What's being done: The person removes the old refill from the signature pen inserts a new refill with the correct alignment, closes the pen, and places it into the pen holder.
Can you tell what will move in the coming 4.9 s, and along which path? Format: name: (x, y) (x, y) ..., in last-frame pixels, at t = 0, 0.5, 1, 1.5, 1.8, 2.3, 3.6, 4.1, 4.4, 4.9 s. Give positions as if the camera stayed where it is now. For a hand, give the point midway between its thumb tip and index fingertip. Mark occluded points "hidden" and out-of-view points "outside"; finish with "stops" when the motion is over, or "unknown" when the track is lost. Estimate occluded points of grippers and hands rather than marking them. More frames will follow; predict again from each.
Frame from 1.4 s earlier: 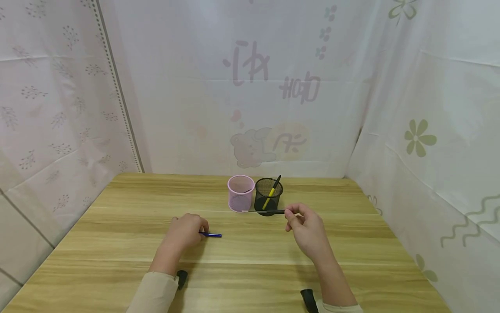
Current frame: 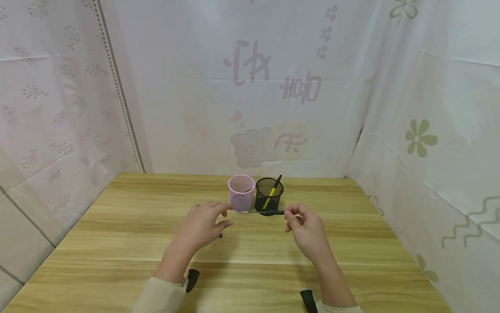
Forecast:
left hand: (241, 217) (251, 217) (251, 217) (250, 216) (248, 216) (246, 215) (242, 215) stops

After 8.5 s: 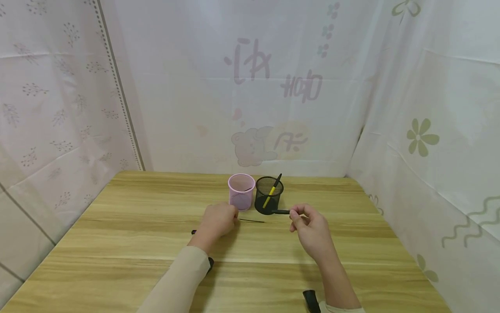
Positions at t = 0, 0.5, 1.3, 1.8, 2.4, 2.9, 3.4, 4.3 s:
left hand: (244, 222) (244, 222) (243, 218) (243, 203) (249, 189) (254, 187) (252, 187) (254, 180)

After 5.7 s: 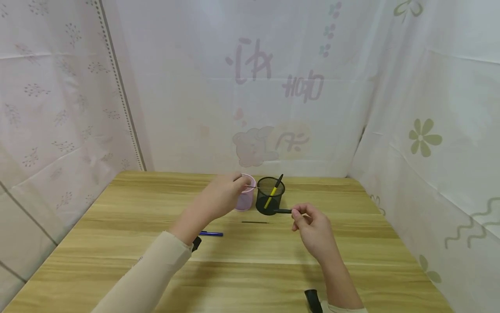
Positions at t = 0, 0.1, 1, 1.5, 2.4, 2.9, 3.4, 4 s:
thin pen refill: (251, 186) (246, 194) (249, 210) (254, 211) (262, 213) (263, 213) (259, 211) (257, 208)
left hand: (256, 187) (255, 193) (252, 213) (257, 213) (267, 215) (272, 216) (263, 212) (252, 209)

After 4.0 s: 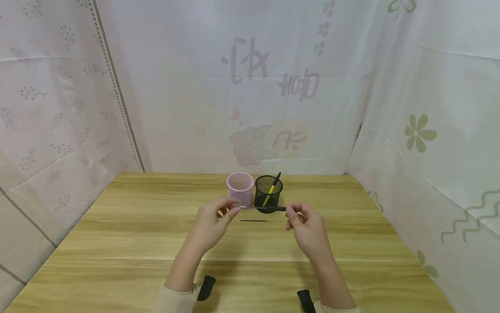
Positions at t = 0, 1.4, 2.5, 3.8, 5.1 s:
blue pen barrel: (198, 231) (198, 231) (198, 231) (198, 231) (212, 228)
thin pen refill: (255, 207) (256, 208) (256, 208) (263, 203) (265, 205)
left hand: (249, 208) (252, 209) (255, 212) (223, 223) (217, 230)

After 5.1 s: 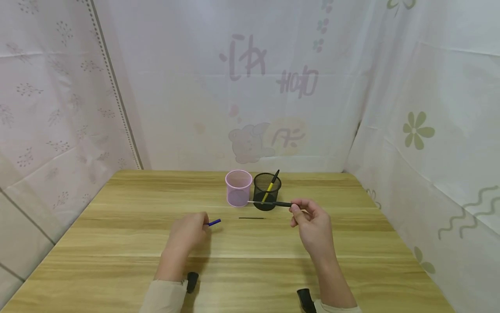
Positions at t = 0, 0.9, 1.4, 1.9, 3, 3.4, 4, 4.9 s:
blue pen barrel: (208, 225) (212, 193) (207, 193) (214, 194) (215, 201) (217, 202) (218, 203) (227, 207)
black pen grip section: (285, 204) (283, 204) (281, 204) (280, 205) (272, 206) (270, 208) stops
left hand: (215, 227) (226, 204) (227, 204) (230, 204) (239, 208) (240, 208) (243, 208) (243, 210)
right hand: (300, 204) (296, 204) (295, 204) (294, 204) (287, 206) (285, 207) stops

